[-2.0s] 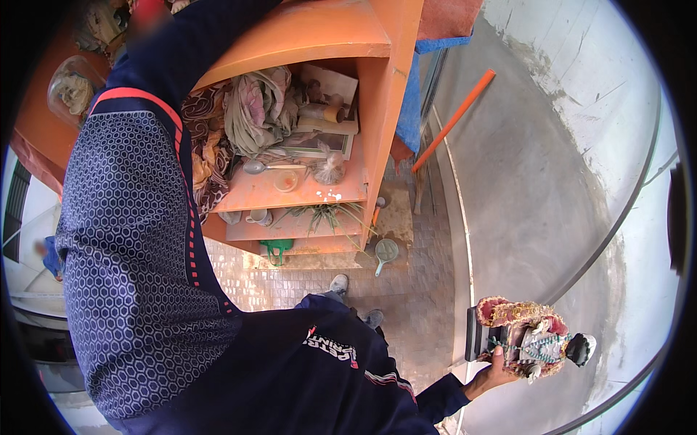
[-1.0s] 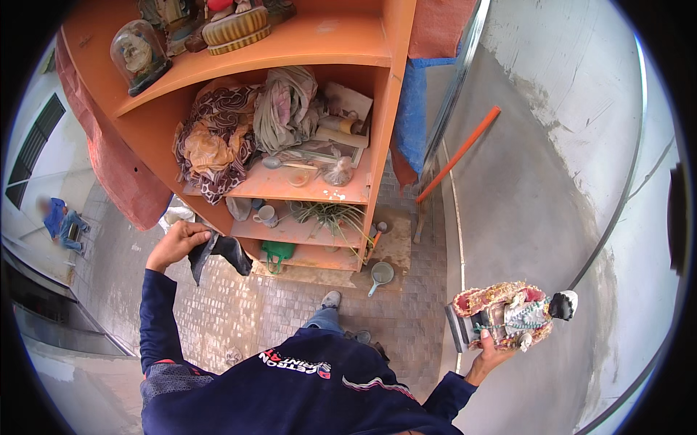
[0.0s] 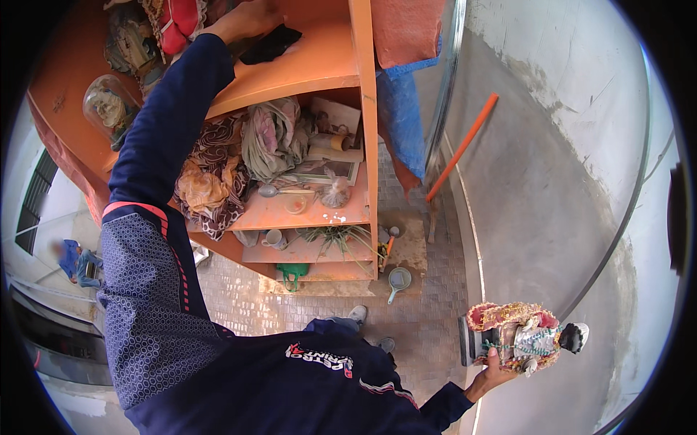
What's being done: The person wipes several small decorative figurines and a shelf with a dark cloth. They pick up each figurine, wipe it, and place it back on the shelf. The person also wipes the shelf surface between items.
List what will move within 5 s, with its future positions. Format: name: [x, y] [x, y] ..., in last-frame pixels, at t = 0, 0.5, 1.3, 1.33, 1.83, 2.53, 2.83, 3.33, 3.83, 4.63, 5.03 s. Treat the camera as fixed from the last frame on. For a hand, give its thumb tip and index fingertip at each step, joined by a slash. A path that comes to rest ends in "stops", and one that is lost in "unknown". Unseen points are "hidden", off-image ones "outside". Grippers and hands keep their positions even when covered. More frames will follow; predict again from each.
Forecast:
black cloth: [271, 46] [286, 32] [346, 22] [346, 18] [337, 29] [319, 53] [323, 82] [283, 41] [301, 51] [323, 42] [334, 39]
figurine with red and gold cape: [521, 337] [520, 339] [528, 345] [528, 345] [504, 395] [521, 358] [523, 363] [522, 380] [523, 366] [510, 407] [527, 375]
left hand: [282, 24]/[273, 24] [283, 31]/[280, 31] [333, 20]/[339, 12] [338, 17]/[344, 10] [346, 15]/[345, 12] [342, 40]/[351, 36] [326, 63]/[345, 61] [286, 32]/[288, 21] [282, 59]/[296, 50] [336, 19]/[336, 17] [333, 40]/[342, 35]
right hand: [496, 349]/[523, 345] [494, 346]/[511, 345] [498, 351]/[527, 351] [499, 353]/[527, 355] [478, 395]/[499, 403] [492, 371]/[524, 367] [494, 377]/[525, 367] [497, 390]/[520, 386] [497, 377]/[520, 373] [485, 407]/[512, 413] [500, 383]/[528, 382]

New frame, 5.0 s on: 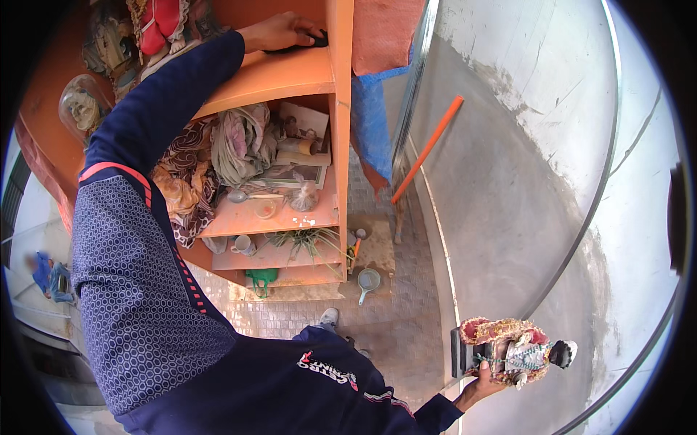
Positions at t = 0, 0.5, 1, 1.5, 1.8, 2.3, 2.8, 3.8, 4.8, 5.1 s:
black cloth: [310, 41] [232, 79] [96, 168] [104, 167] [108, 100] [124, 118] stops
figurine with red and gold cape: [511, 352] [511, 337] [502, 328] [463, 300] [420, 291] [439, 280] [425, 267] outside outside outside
left hand: [310, 43]/[318, 38] [218, 87]/[231, 74] [93, 161]/[98, 147] [95, 168]/[103, 150] [106, 99]/[115, 83] [78, 112]/[54, 119] [97, 120]/[71, 111] [97, 119]/[67, 116] stops
right hand: [486, 363]/[513, 359] [488, 356]/[508, 339] [482, 355]/[504, 332] [435, 330]/[470, 299] [387, 318]/[430, 289] [406, 307]/[446, 283] [390, 301]/[434, 265] outside outside outside

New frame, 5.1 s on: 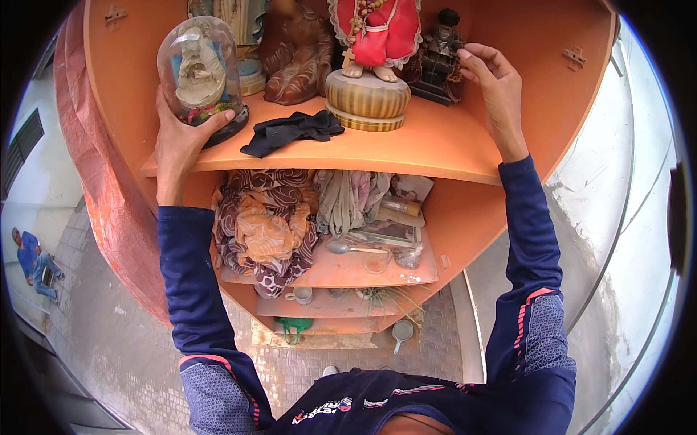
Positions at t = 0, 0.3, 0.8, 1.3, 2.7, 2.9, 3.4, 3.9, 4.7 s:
black cloth: [292, 130] [292, 130] [292, 130] [292, 130] [292, 130] [292, 130] [292, 130] [323, 135] [374, 146]
figurine in a glass dome: [202, 78] [201, 80] [200, 78] [208, 73] [470, 92] [463, 88] [446, 78] [461, 85] [461, 85]
left hand: [227, 114]/[162, 88] [217, 116]/[182, 75] [208, 134]/[191, 88] [213, 118]/[201, 74] [462, 133]/[443, 85] [455, 126]/[439, 81] [451, 113]/[423, 77] [375, 115]/[369, 86] [363, 157]/[370, 138]
right hand: [460, 55]/[462, 49] [269, 106]/[286, 71] [214, 127]/[232, 95] [213, 111]/[234, 78] [471, 128]/[471, 110] [462, 120]/[465, 107] [452, 105]/[463, 97] [493, 114]/[492, 99] [470, 343]/[469, 343]

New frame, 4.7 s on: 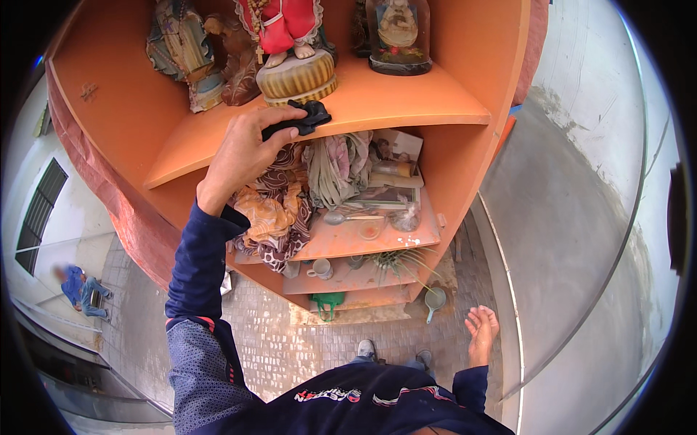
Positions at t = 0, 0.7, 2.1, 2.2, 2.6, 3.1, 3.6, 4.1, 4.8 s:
black cloth: [302, 117] [292, 71] [156, 178] [167, 206] [417, 326] [432, 308] [426, 300] hidden hidden
left hand: [287, 130]/[293, 112] [294, 72]/[301, 59] [148, 178]/[146, 168] [154, 202]/[151, 190] [409, 320]/[411, 313] [436, 299]/[435, 298] [429, 310]/[428, 306] [429, 312]/[429, 310] outside
right hand: [482, 309]/[481, 309] [495, 321]/[494, 321] [463, 340]/[461, 340] [459, 341]/[457, 342] [488, 356]/[474, 358] [460, 350]/[451, 354] [456, 339]/[449, 343] [466, 342]/[457, 345] [502, 341]/[504, 344]

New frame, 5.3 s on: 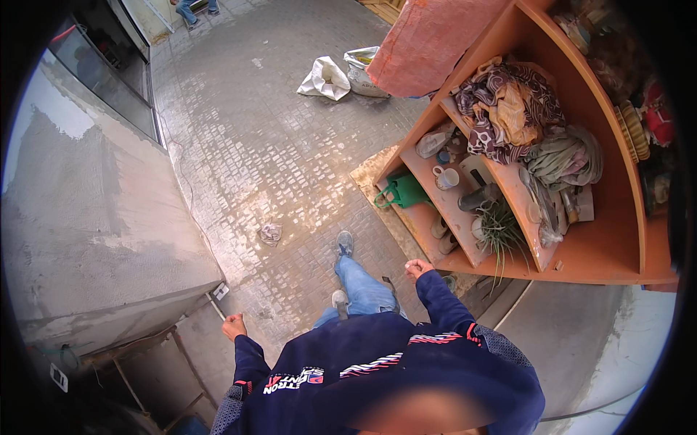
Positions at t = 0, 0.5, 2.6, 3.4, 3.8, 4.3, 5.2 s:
left hand: [237, 316]/[236, 318] [232, 270]/[232, 272] outside [392, 8]/[389, 11] [453, 20]/[450, 23] [481, 29]/[478, 31] [556, 88]/[555, 89]
right hand: [406, 265]/[407, 266] [345, 175]/[348, 179] [326, 31]/[321, 31] [460, 32]/[458, 35] [488, 45]/[485, 47] [519, 64]/[517, 65] [524, 94]/[521, 94]

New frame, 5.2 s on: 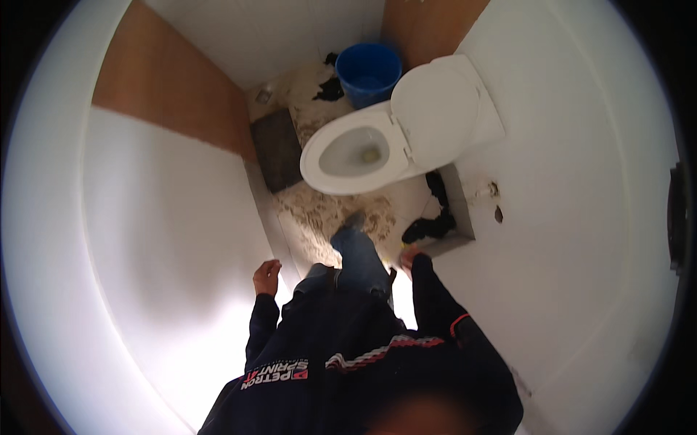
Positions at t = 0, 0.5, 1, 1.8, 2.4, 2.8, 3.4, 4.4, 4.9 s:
white faucet tap: hidden outside outside [421, 2] [419, 4] [419, 4] [421, 5] [428, 11] [425, 9]
left hand: [277, 263]/[276, 261] [299, 95]/[294, 85] [416, 4]/[417, 2] [416, 4]/[412, 8] [408, 19]/[415, 30] [415, 27]/[413, 31] [416, 31]/[415, 31] [230, 144]/[228, 147] [230, 140]/[229, 143]
right hand: [410, 243]/[407, 247] [397, 187]/[391, 190] [337, 105]/[336, 107] [406, 38]/[399, 39] [402, 18]/[406, 26] [418, 5]/[425, 1] [424, 7]/[425, 6] [427, 9]/[432, 13] [426, 7]/[431, 11]

